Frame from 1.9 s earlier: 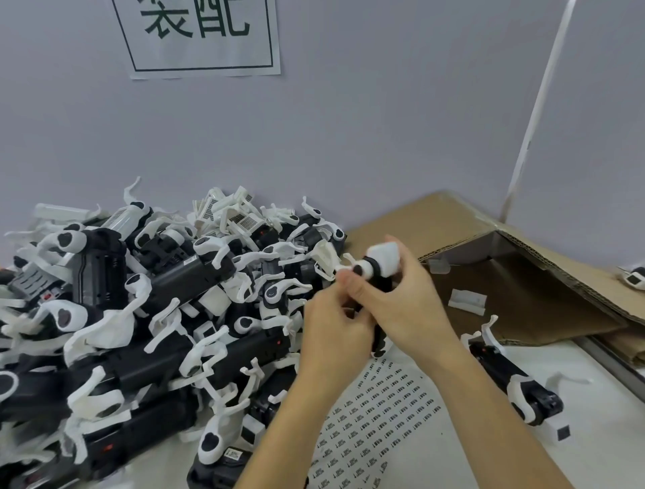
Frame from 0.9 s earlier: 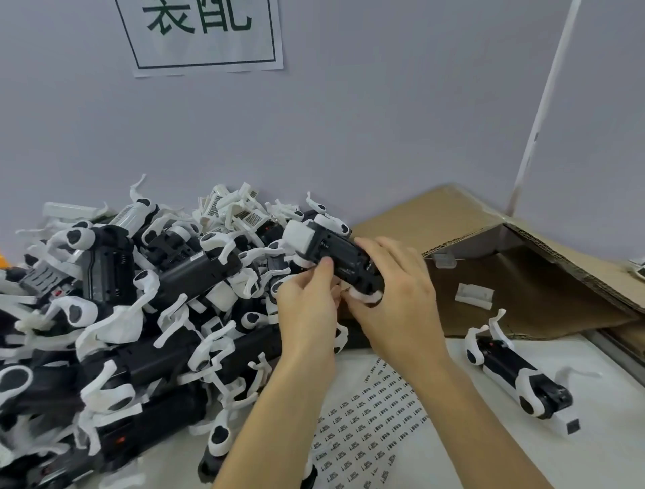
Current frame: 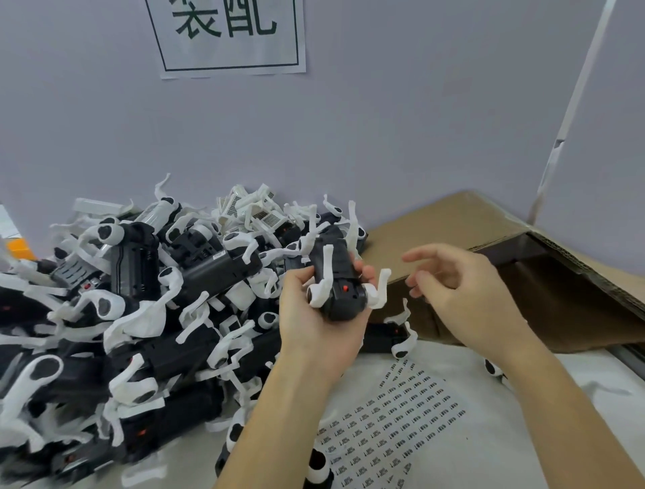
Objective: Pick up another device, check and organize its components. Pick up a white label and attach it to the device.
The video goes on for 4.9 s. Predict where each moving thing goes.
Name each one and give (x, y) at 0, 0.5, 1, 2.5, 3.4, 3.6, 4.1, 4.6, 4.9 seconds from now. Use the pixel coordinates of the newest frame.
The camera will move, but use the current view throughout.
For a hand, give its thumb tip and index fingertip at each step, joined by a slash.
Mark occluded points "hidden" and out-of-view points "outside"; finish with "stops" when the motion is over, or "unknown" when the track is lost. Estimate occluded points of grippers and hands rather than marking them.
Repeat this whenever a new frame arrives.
black and white robot dog toy: (338, 274) (318, 270) (322, 272) (329, 273) (392, 266) (391, 273) (369, 315) (365, 308) (364, 309)
white cover with grid label: (345, 251) (345, 251) (345, 251) (345, 251) (345, 251) (345, 251) (345, 251) (345, 247) (354, 239)
left hand: (330, 266)/(359, 253) (307, 263)/(337, 244) (314, 250)/(339, 252) (323, 254)/(343, 261) (417, 287)/(387, 263) (413, 289)/(384, 272) (364, 290)/(380, 301) (345, 280)/(351, 291) (345, 281)/(349, 291)
right hand: (418, 272)/(398, 260) (359, 321)/(334, 273) (333, 299)/(332, 279) (353, 311)/(338, 281) (398, 257)/(379, 281) (398, 260)/(375, 278) (393, 240)/(388, 254) (338, 262)/(349, 262) (344, 227)/(355, 237)

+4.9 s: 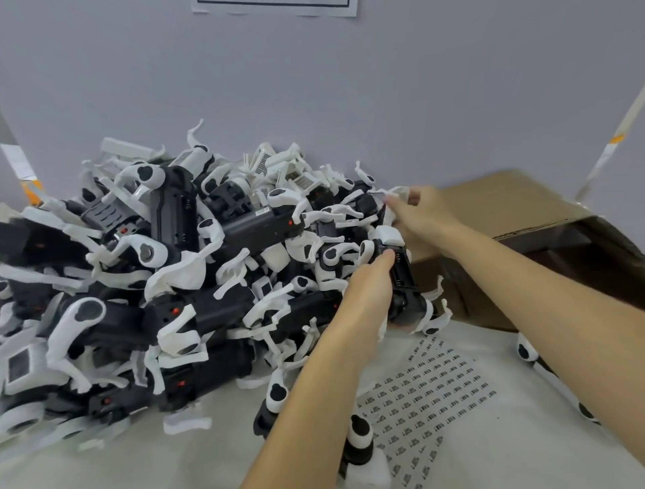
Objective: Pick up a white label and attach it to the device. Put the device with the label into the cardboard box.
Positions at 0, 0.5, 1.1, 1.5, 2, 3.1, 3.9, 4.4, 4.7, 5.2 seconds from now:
black and white robot dog toy: (401, 282) (402, 281) (421, 279) (433, 284) (417, 271) (419, 261) (410, 255) (415, 250) (410, 252) (420, 247)
white cover with grid label: (393, 210) (466, 268) (460, 260) (447, 263) (424, 260) (419, 259) (409, 252) (414, 249) (407, 250) (430, 250)
left hand: (386, 252)/(384, 263) (389, 253)/(405, 262) (408, 264)/(422, 272) (414, 246)/(443, 263) (425, 240)/(420, 244) (406, 221)/(441, 239) (410, 242)/(435, 249) (421, 264)/(426, 239) (415, 256)/(420, 239) (419, 242)/(435, 231)
right hand: (384, 196)/(393, 208) (475, 256)/(456, 242) (436, 252)/(465, 224) (423, 264)/(446, 251) (420, 260)/(407, 258) (425, 232)/(400, 252) (417, 240)/(390, 253) (429, 238)/(399, 249) (419, 242)/(400, 248) (407, 265)/(405, 251)

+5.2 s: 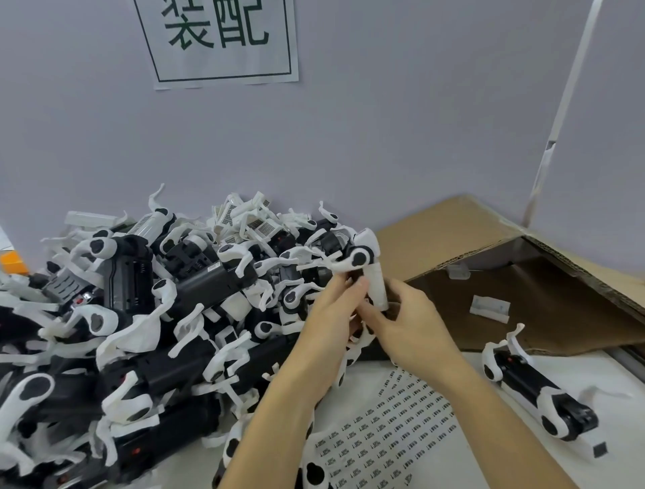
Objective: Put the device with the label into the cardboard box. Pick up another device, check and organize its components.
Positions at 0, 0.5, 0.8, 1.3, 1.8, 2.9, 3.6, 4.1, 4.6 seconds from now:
black and white robot dog toy: (367, 282) (403, 288) (382, 268) (380, 265) (514, 194) hidden hidden hidden hidden
white cover with grid label: (376, 284) (422, 288) (387, 269) (393, 252) (513, 197) hidden hidden hidden hidden
black and white robot dog toy: hidden hidden hidden hidden hidden hidden (394, 227) (396, 293) (405, 292)
white cover with grid label: hidden hidden hidden hidden hidden hidden hidden (400, 342) (384, 340)
left hand: (364, 278)/(378, 266) (318, 276)/(338, 267) (313, 269)/(322, 256) (293, 243)/(299, 233) (309, 262)/(318, 246) (276, 213)/(284, 210) (355, 180)/(364, 192) (412, 310)/(388, 279) (387, 343)/(384, 339)
right hand: (357, 300)/(353, 288) (405, 312)/(387, 286) (371, 290)/(384, 259) (376, 264)/(373, 271) (405, 267)/(390, 251) (356, 311)/(339, 305) (406, 268)/(413, 226) (396, 290)/(392, 308) (407, 282)/(396, 286)

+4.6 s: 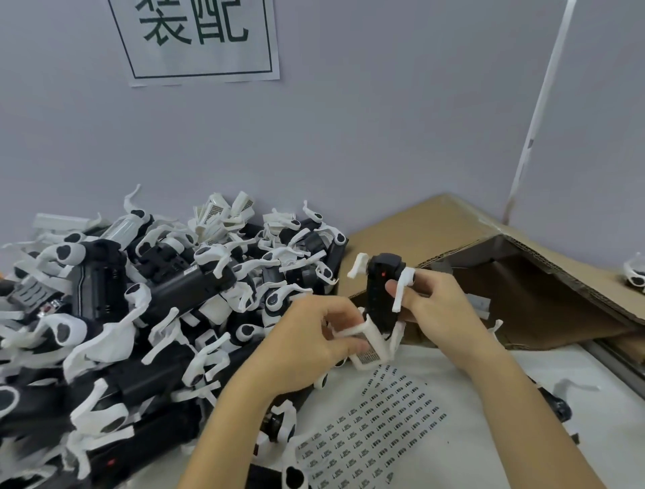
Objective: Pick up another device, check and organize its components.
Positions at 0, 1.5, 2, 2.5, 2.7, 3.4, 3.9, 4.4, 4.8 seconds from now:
black and white robot dog toy: (386, 292) (337, 278) (334, 283) (375, 290) (376, 289) (330, 278) (321, 273) (310, 287) (308, 278)
white cover with grid label: (364, 341) (396, 464) stops
left hand: (368, 344)/(364, 340) (341, 275)/(351, 271) (336, 276)/(354, 280) (372, 326)/(393, 301) (378, 323)/(394, 297) (318, 274)/(340, 271) (306, 272)/(330, 265) (298, 268)/(334, 271) (288, 265)/(324, 259)
right hand: (388, 282)/(377, 286) (323, 313)/(354, 301) (320, 321)/(349, 319) (338, 268)/(364, 273) (341, 266)/(370, 284) (373, 263)/(365, 261) (361, 272)/(350, 269) (399, 242)/(382, 235) (364, 316)/(344, 284)

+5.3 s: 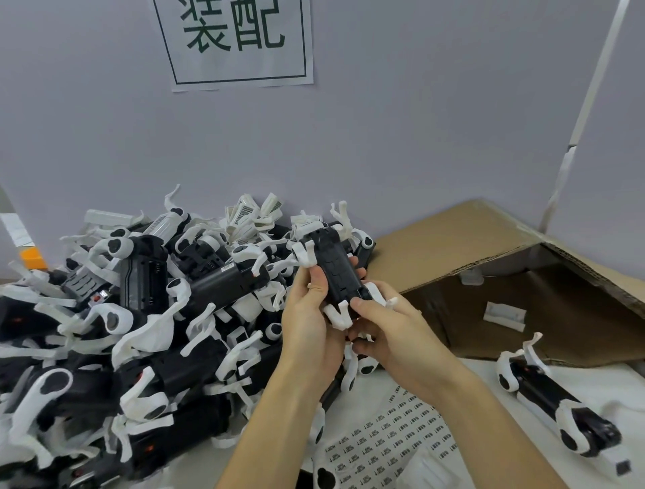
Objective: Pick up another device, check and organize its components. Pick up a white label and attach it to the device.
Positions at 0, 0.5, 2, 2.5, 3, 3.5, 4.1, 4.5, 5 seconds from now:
black and white robot dog toy: (335, 270) (339, 272) (360, 291) (375, 281) (370, 293) (369, 293) (380, 292) (375, 284) (377, 282)
white cover with grid label: (426, 473) (426, 473) (426, 473) (426, 473) (426, 473) (422, 406) (400, 262) (396, 287) (382, 284)
left hand: (320, 265)/(343, 258) (324, 264)/(347, 260) (366, 270)/(379, 276) (359, 273)/(374, 266) (351, 279)/(361, 276) (351, 279)/(364, 276) (363, 278)/(371, 270) (362, 277)/(373, 262) (375, 274)/(378, 265)
right hand: (346, 300)/(338, 290) (352, 301)/(342, 287) (373, 294)/(367, 273) (382, 286)/(375, 268) (417, 454)/(410, 429) (389, 416)/(403, 403) (400, 268)/(419, 259) (386, 300)/(380, 279) (362, 298)/(365, 288)

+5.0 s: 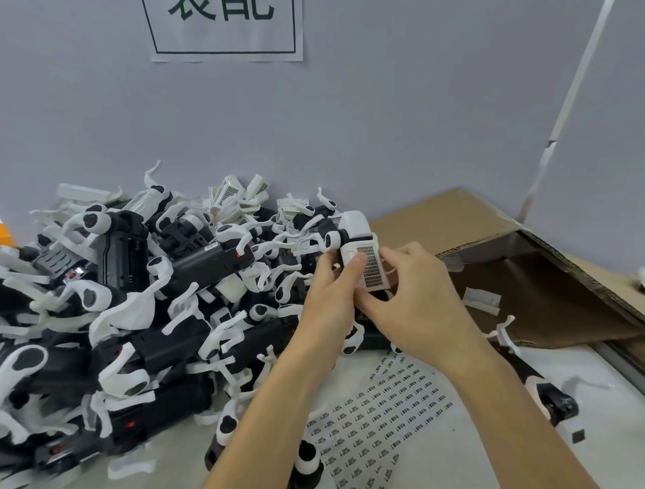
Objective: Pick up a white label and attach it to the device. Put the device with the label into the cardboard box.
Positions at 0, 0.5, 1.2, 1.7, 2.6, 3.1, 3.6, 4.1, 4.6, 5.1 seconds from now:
black and white robot dog toy: (362, 264) (369, 273) (369, 266) (368, 268) (344, 263) (326, 266) (356, 249) (358, 269) (598, 247) hidden
white cover with grid label: (367, 266) (369, 273) (368, 268) (367, 267) (336, 264) (347, 256) (357, 249) (364, 253) (592, 257) hidden
left hand: (359, 256)/(363, 248) (358, 247)/(378, 252) (355, 241)/(383, 263) (356, 262)/(376, 257) (372, 250)/(345, 262) (321, 238)/(360, 246) (351, 253)/(337, 240) (314, 241)/(330, 248) (307, 243)/(322, 232) (331, 293)/(337, 290)
right hand: (346, 279)/(349, 270) (372, 250)/(360, 269) (380, 244)/(355, 266) (373, 251)/(354, 260) (345, 277)/(340, 281) (486, 216)/(454, 211) (382, 263)/(366, 259) (370, 258)/(363, 291) (424, 229)/(408, 234) (374, 315)/(362, 319)

